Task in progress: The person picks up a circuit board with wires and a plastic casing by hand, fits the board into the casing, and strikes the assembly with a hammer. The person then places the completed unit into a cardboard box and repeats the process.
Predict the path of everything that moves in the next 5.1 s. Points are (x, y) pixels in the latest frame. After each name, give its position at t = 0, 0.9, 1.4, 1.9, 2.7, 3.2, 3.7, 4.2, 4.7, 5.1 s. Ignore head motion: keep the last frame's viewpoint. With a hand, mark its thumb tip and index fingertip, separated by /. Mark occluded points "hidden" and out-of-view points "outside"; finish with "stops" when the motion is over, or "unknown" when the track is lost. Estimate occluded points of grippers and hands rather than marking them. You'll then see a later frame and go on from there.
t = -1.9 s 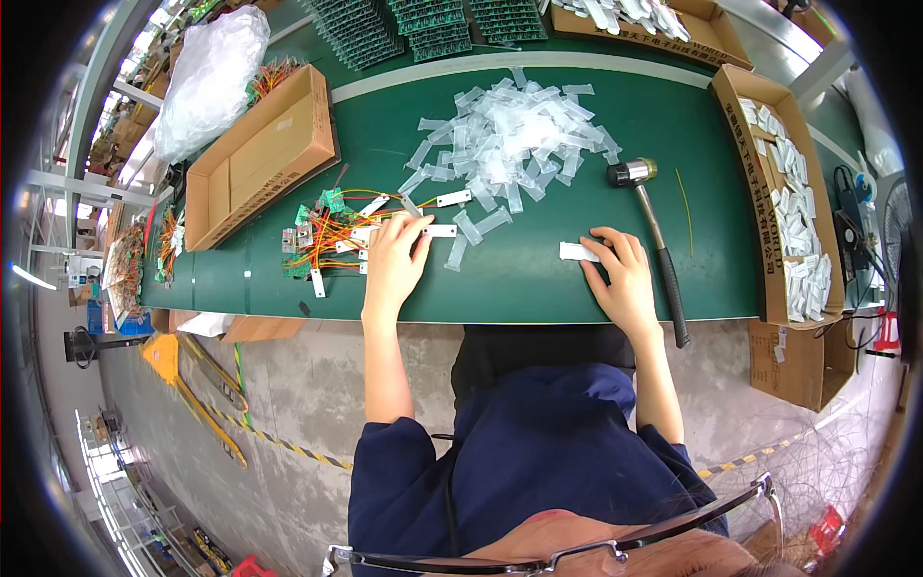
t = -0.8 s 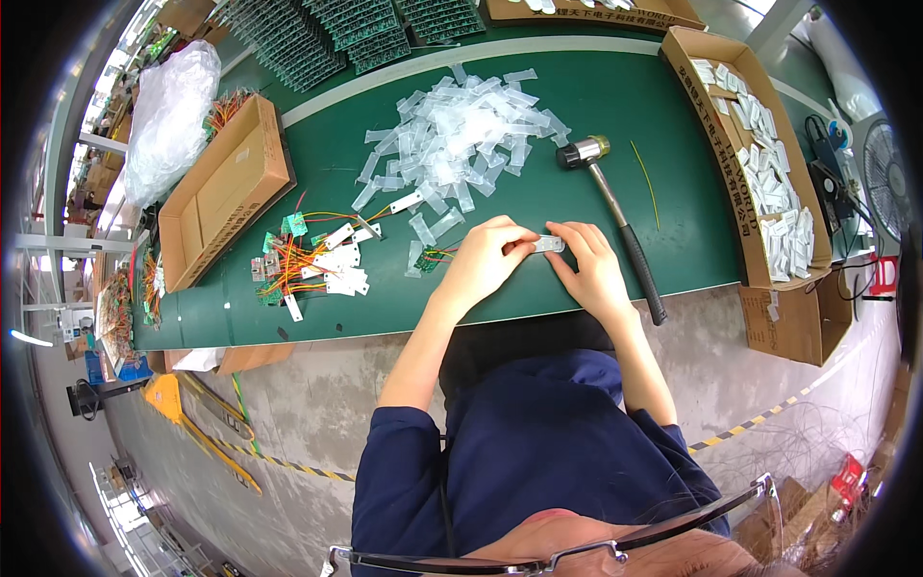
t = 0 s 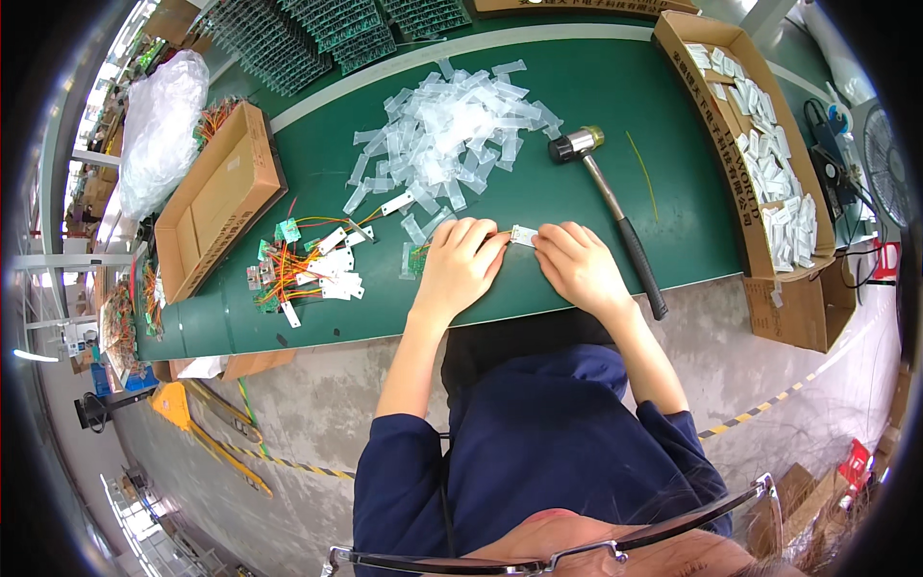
translucent plastic cover: hidden hidden hidden hidden hidden hidden hidden (541, 174) (560, 233) (534, 242)
left hand: (503, 249)/(502, 243) (506, 259)/(505, 251) (508, 268)/(512, 258) (513, 272)/(513, 263) (508, 264)/(507, 246) (509, 266)/(513, 237) stops

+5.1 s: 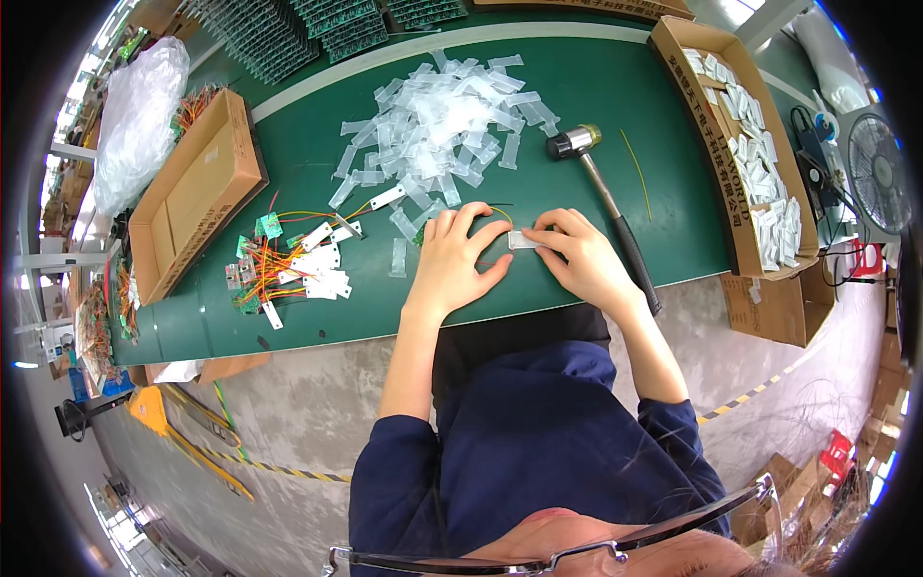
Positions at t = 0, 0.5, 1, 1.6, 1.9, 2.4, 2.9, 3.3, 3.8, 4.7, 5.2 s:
hammer with black handle: (609, 201) (609, 201) (609, 201) (609, 201) (609, 201) (609, 201) (609, 201) (609, 202) (623, 256) (562, 285) (621, 174)
right hand: (544, 251)/(527, 234) (543, 251)/(528, 231) (608, 246)/(601, 232) (544, 248)/(535, 232) (545, 247)/(535, 231) (541, 250)/(535, 237) (545, 249)/(536, 231) (625, 235)/(630, 210) (646, 323)/(650, 284) (601, 351)/(596, 309) (627, 219)/(640, 194)

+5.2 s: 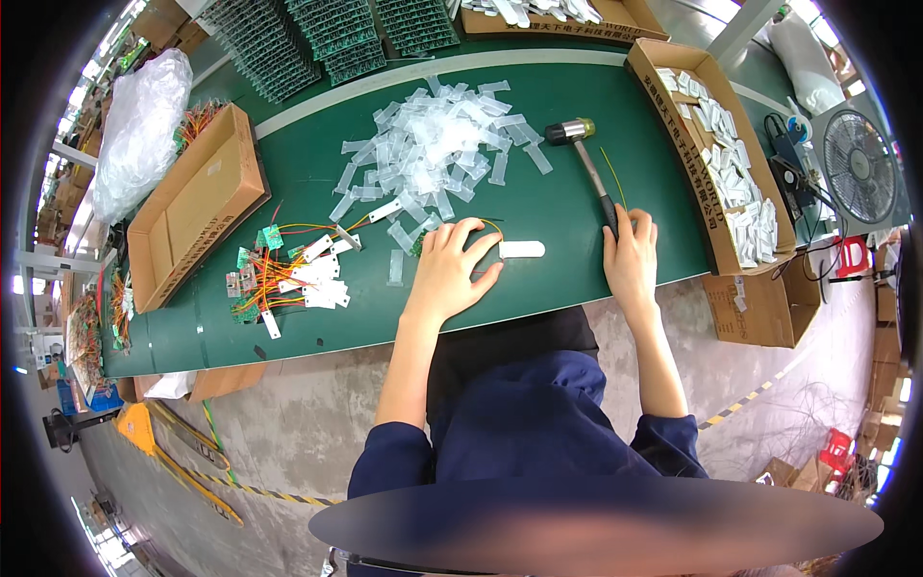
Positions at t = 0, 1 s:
circuit board with wires: (500, 242) outside
white plastic casing: (522, 250) outside
translucent plastic cover: (522, 248) outside
right hand: (608, 231)/(619, 208) outside

